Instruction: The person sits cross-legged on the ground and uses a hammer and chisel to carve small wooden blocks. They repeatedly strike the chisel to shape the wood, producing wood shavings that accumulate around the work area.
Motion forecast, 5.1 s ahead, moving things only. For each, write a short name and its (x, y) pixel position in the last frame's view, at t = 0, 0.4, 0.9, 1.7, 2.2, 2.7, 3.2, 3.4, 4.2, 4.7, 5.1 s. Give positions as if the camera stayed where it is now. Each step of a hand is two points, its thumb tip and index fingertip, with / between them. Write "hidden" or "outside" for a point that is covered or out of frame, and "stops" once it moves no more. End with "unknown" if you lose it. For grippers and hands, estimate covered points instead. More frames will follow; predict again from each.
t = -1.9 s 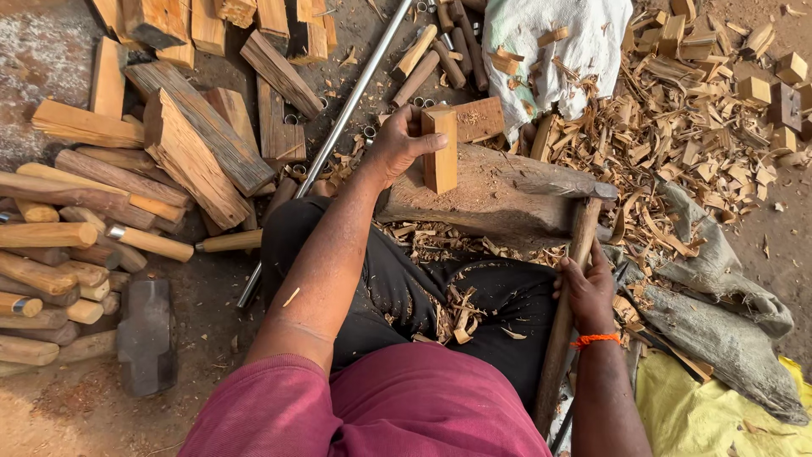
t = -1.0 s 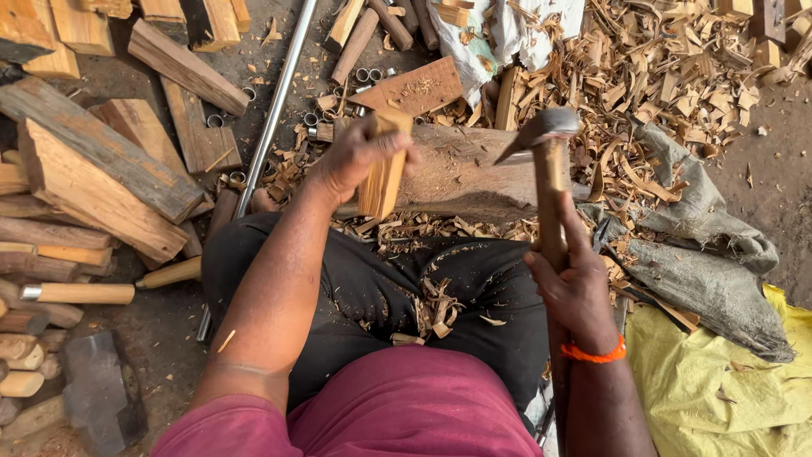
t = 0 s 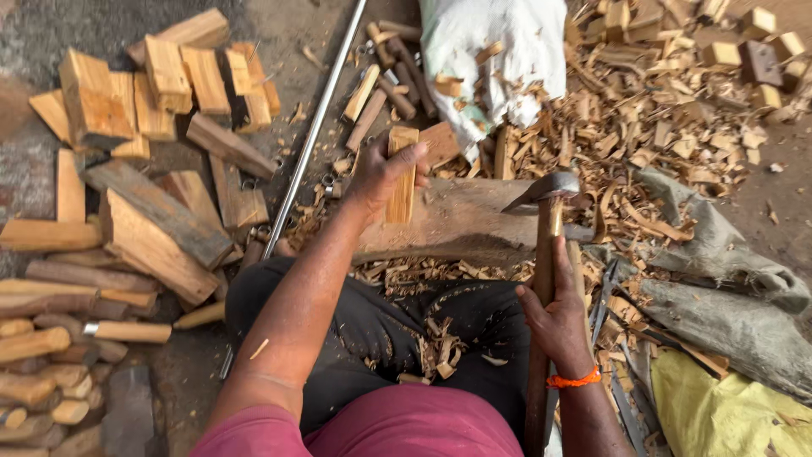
small light wooden block: (401, 175) (354, 172) (332, 182) (326, 184) (325, 190) (315, 190) (318, 190) (306, 185) (302, 200) (304, 201) (315, 202)
adze hammer with curved steel head and wooden handle: (547, 260) (506, 248) (468, 239) (366, 203) (360, 191) (333, 192) (324, 181) (337, 216) (325, 209) (321, 223) (363, 365)
left hand: (416, 142)/(417, 141) (342, 143)/(354, 142) (312, 136)/(342, 148) (314, 139)/(329, 156) (313, 146)/(334, 163) (307, 140)/(334, 151) (303, 141)/(327, 157) (282, 135)/(313, 148) (283, 144)/(312, 157) (289, 152)/(316, 161) (300, 156)/(325, 164)
right hand: (519, 289)/(561, 235) (479, 281)/(524, 226) (448, 275)/(477, 215) (358, 265)/(369, 176) (349, 259)/(363, 163) (334, 244)/(348, 167) (308, 240)/(314, 138) (337, 264)/(341, 196) (309, 256)/(300, 209) (313, 282)/(322, 188) (337, 305)/(374, 169)

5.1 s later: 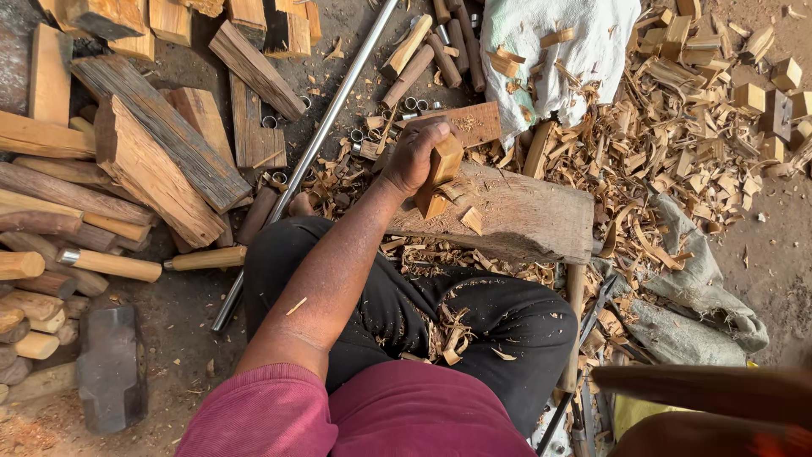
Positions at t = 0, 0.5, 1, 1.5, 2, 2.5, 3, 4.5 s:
small light wooden block: (440, 176) (435, 173) (445, 181) (440, 173) (446, 187) (427, 167) (413, 152) (433, 157)
adze hammer with curved steel head and wooden handle: (742, 394) (502, 230) (744, 420) (499, 243) (739, 429) (489, 282) (494, 279) (534, 289)
left hand: (441, 129)/(456, 139) (428, 121)/(442, 134) (443, 138)/(454, 149) (437, 127)/(447, 141) (448, 142)/(459, 154) (407, 111)/(428, 119) (408, 87)/(415, 102) (408, 112)/(449, 104)
right hand: (643, 324)/(783, 235) (495, 284)/(521, 220) (630, 337)/(782, 250) (491, 298)/(514, 232) (638, 350)/(760, 259) (478, 313)/(504, 254) (511, 232)/(506, 202) (511, 309)/(544, 253)

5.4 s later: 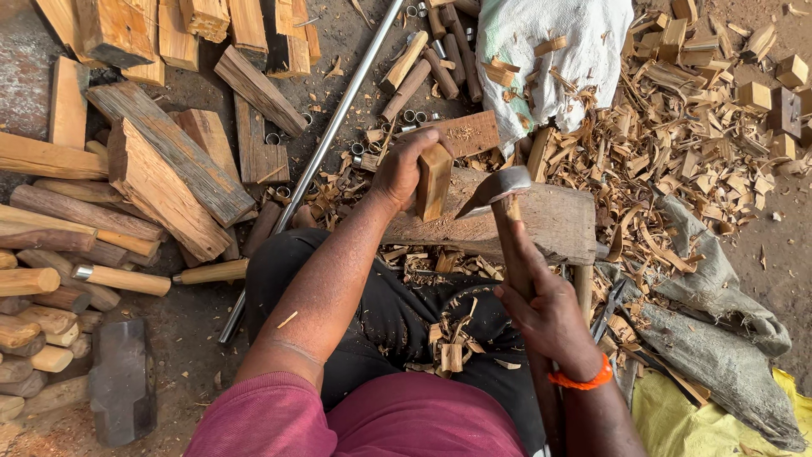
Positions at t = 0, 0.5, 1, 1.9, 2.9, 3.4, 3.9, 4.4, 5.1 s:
adze hammer with curved steel head and wooden handle: (519, 264) (496, 228) (491, 229) (733, 292) (732, 270) (694, 243) (634, 248) (554, 252) (501, 251)
left hand: (429, 131)/(447, 149) (438, 136)/(450, 152) (439, 136)/(449, 152) (443, 142)/(450, 159) (442, 144)/(450, 159) (440, 146)/(448, 161) (441, 147)/(445, 161) (439, 145)/(448, 154) (434, 142)/(446, 157)
right hand: (498, 293)/(525, 225) (494, 261)/(529, 176) (486, 253)/(503, 175) (610, 290)/(659, 247) (586, 298)/(636, 240) (617, 285)/(714, 216) (577, 294)/(669, 222) (529, 294)/(569, 224) (479, 279)/(498, 209)

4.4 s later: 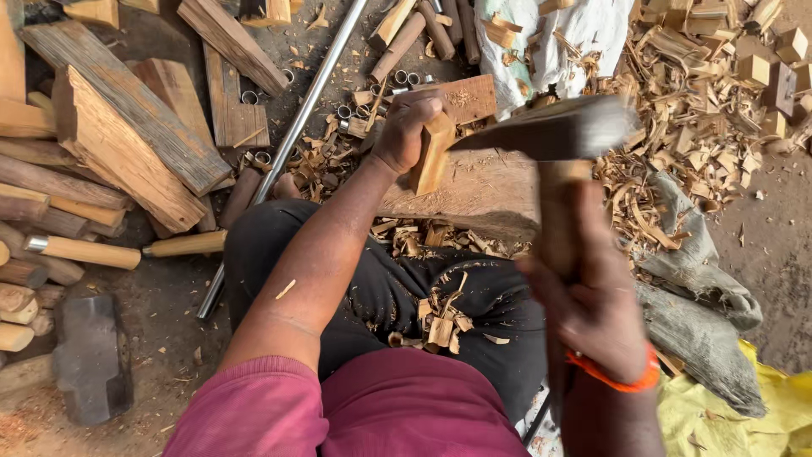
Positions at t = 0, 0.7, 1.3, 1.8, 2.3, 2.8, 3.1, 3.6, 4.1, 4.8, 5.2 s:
small light wooden block: (433, 154) (432, 153) (443, 140) (441, 152) (443, 157) (444, 157) (444, 155) (443, 154) (442, 154) (444, 154) (451, 141)
adze hammer with curved steel head and wooden handle: (562, 235) (502, 231) (513, 244) (560, 239) (550, 224) (539, 209) (776, 278) (768, 328) (527, 212) (711, 238) (493, 228)
left hand: (434, 108)/(443, 118) (428, 104)/(441, 122) (434, 79)/(463, 101) (442, 100)/(454, 116) (447, 117)/(453, 128) (448, 107)/(457, 126) (447, 114)/(454, 129) (446, 109)/(455, 121) (443, 105)/(454, 117) (443, 107)/(447, 126) (447, 111)/(454, 125)
right hand: (530, 279)/(582, 204) (476, 260)/(503, 184) (490, 262)/(527, 205) (529, 272)/(573, 195) (515, 249)/(568, 158) (517, 251)/(562, 151) (630, 262)/(670, 228) (725, 310)/(734, 259) (502, 248)/(536, 164) (595, 291)/(673, 229) (474, 254)/(496, 179)

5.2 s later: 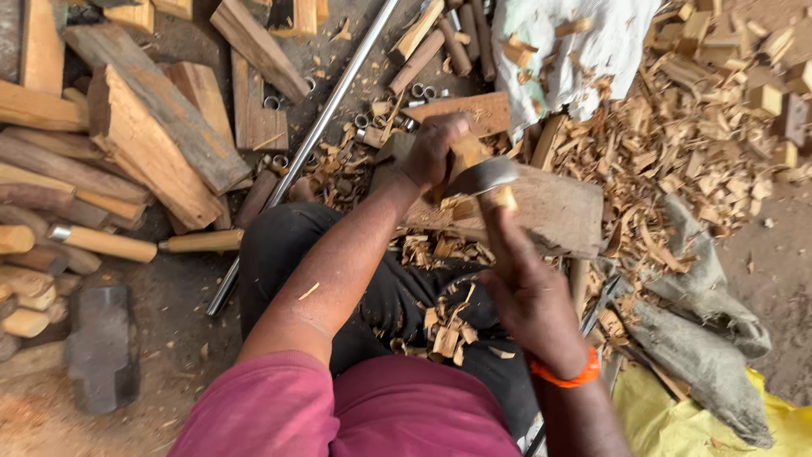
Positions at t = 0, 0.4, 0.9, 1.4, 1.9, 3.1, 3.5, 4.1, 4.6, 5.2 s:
small light wooden block: (464, 157) (460, 155) (457, 168) (455, 170) (439, 151) (443, 287) (447, 300) (455, 220) (463, 187) (453, 182)
adze hammer with curved steel head and wooden handle: (506, 248) (502, 245) (530, 249) (552, 264) (504, 264) (544, 260) (564, 285) (559, 292) (535, 304) (531, 277)
left hand: (463, 128)/(468, 141) (462, 124)/(460, 144) (462, 128)/(457, 143) (455, 122)/(463, 140) (428, 73)/(464, 96) (428, 270)/(442, 258) (437, 282)/(457, 277) (444, 248)/(441, 192) (455, 158)/(479, 149) (451, 129)/(465, 156)
right hand: (485, 273)/(511, 199) (490, 266)/(515, 189) (499, 277)/(522, 212) (518, 283)/(561, 216) (482, 280)/(516, 224) (517, 282)/(569, 223) (536, 302)/(594, 242) (534, 306)/(586, 255) (514, 317)/(560, 266) (508, 292)/(555, 242)

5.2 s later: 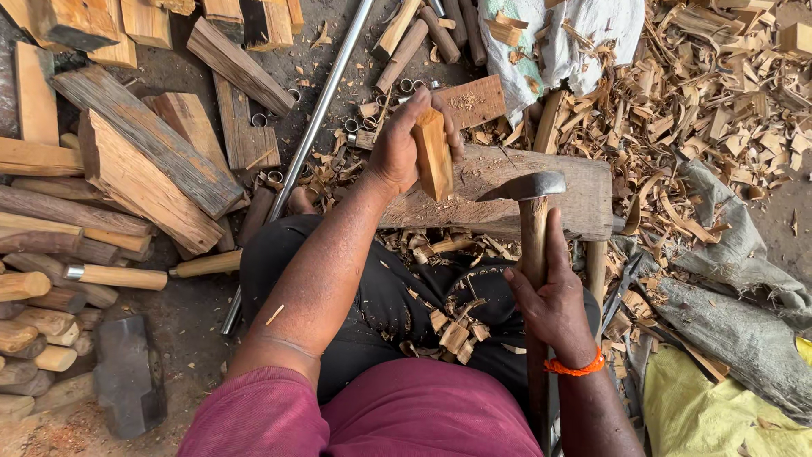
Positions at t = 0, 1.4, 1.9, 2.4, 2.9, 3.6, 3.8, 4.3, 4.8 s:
small light wooden block: (433, 155) (440, 167) (443, 171) (433, 162) (445, 182) (444, 174) (444, 173) (436, 166) (374, 80)
adze hammer with curved steel head and wooden handle: (535, 254) (495, 239) (549, 250) (489, 252) (514, 243) (518, 249) (561, 262) (547, 251) (558, 242)
left hand: (422, 93)/(444, 124) (446, 120)/(455, 129) (449, 131)/(443, 145) (422, 110)/(433, 126) (454, 135)/(448, 147) (447, 129)/(448, 142) (451, 132)/(451, 146) (437, 113)/(465, 116) (406, 72)/(377, 86)
right hand: (511, 273)/(559, 211) (483, 276)/(502, 206) (524, 283)/(562, 192) (471, 278)/(485, 211) (487, 272)/(515, 189) (500, 285)/(523, 212) (522, 282)/(571, 212) (523, 268)/(567, 204) (642, 181)/(661, 164)

